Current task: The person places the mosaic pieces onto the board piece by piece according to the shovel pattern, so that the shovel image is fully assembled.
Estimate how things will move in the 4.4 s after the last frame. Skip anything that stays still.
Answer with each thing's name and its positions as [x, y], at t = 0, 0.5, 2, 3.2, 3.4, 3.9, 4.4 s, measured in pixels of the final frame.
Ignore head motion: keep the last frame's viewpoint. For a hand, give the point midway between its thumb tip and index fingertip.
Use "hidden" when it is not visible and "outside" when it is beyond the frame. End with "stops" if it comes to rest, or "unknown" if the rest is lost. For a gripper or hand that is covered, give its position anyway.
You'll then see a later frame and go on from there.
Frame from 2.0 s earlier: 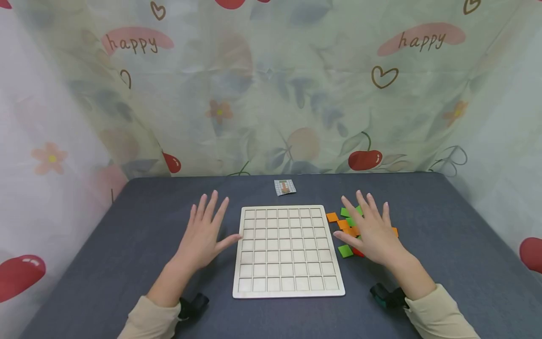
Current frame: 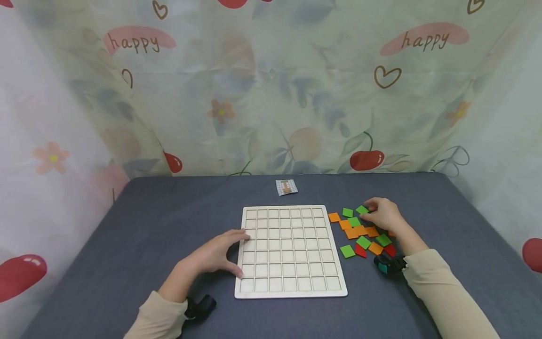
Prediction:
green square mosaic tile: [362, 210] [362, 210] [328, 207] [297, 211] stops
right hand: [359, 209] [359, 210] [326, 207] [296, 209] [296, 210] [296, 210] [313, 201]

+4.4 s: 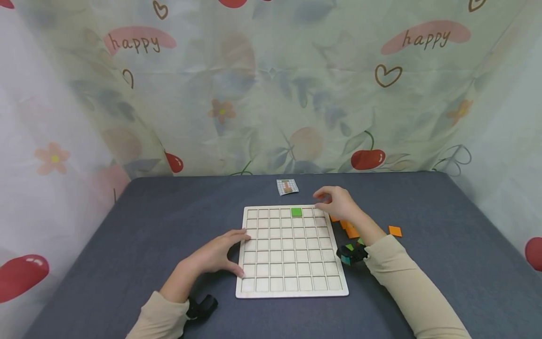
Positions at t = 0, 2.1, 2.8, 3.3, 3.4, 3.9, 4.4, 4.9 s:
green square mosaic tile: hidden [348, 210] [339, 204] [327, 204] [326, 204] [310, 207] [293, 208] [286, 210]
right hand: [314, 200] [342, 210] [334, 203] [320, 204] [318, 205] [305, 209] [290, 208] [284, 210]

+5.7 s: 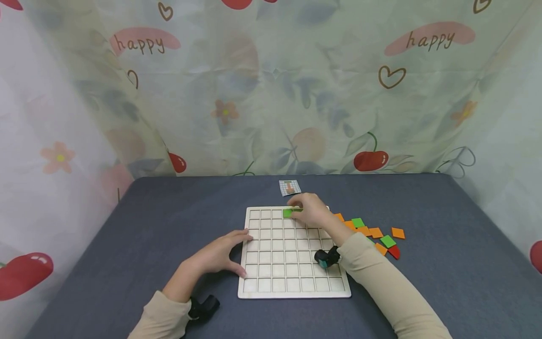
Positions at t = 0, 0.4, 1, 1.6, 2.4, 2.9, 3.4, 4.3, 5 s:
green square mosaic tile: [357, 223] [357, 223] [357, 223] [357, 221] [349, 215] [333, 215] [321, 215] [281, 211] [277, 212]
right hand: [289, 208] [326, 205] [351, 220] [350, 222] [341, 215] [326, 214] [314, 215] [279, 210] [275, 211]

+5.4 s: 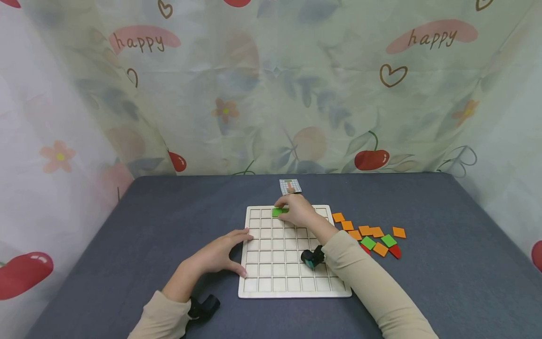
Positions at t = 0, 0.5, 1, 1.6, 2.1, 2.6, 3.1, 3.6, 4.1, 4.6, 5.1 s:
orange square mosaic tile: [339, 217] [339, 217] [339, 217] [339, 217] [338, 217] [337, 217] [337, 213] [327, 212] [314, 218] [302, 219] [292, 220]
right hand: [275, 211] [290, 203] [325, 206] [335, 215] [334, 216] [333, 217] [333, 212] [325, 213] [310, 218] [299, 220] [289, 220]

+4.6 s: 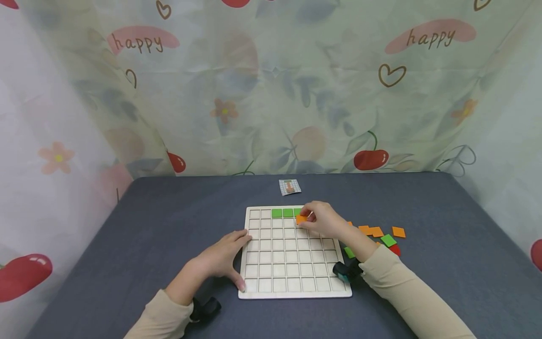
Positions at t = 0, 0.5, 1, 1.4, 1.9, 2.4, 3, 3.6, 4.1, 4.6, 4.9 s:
orange square mosaic tile: [302, 219] [292, 220] [289, 220] stops
orange square mosaic tile: [349, 223] [349, 223] [349, 223] [349, 223] [349, 223] [349, 223] [347, 226] [347, 222] [343, 220] [337, 221] [332, 221]
right hand: [299, 220] [289, 221] [285, 221] [285, 221] [304, 214] [335, 217] [341, 225] [340, 222] [337, 219] [329, 220] [324, 221]

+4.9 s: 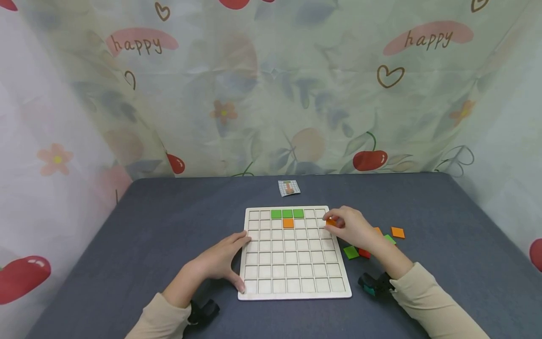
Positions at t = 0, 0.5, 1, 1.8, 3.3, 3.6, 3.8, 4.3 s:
orange square mosaic tile: [331, 222] [321, 225] [306, 229] [292, 232] stops
right hand: [323, 222] [316, 225] [304, 229] [290, 231] [291, 229] [310, 221] [327, 219] [348, 230]

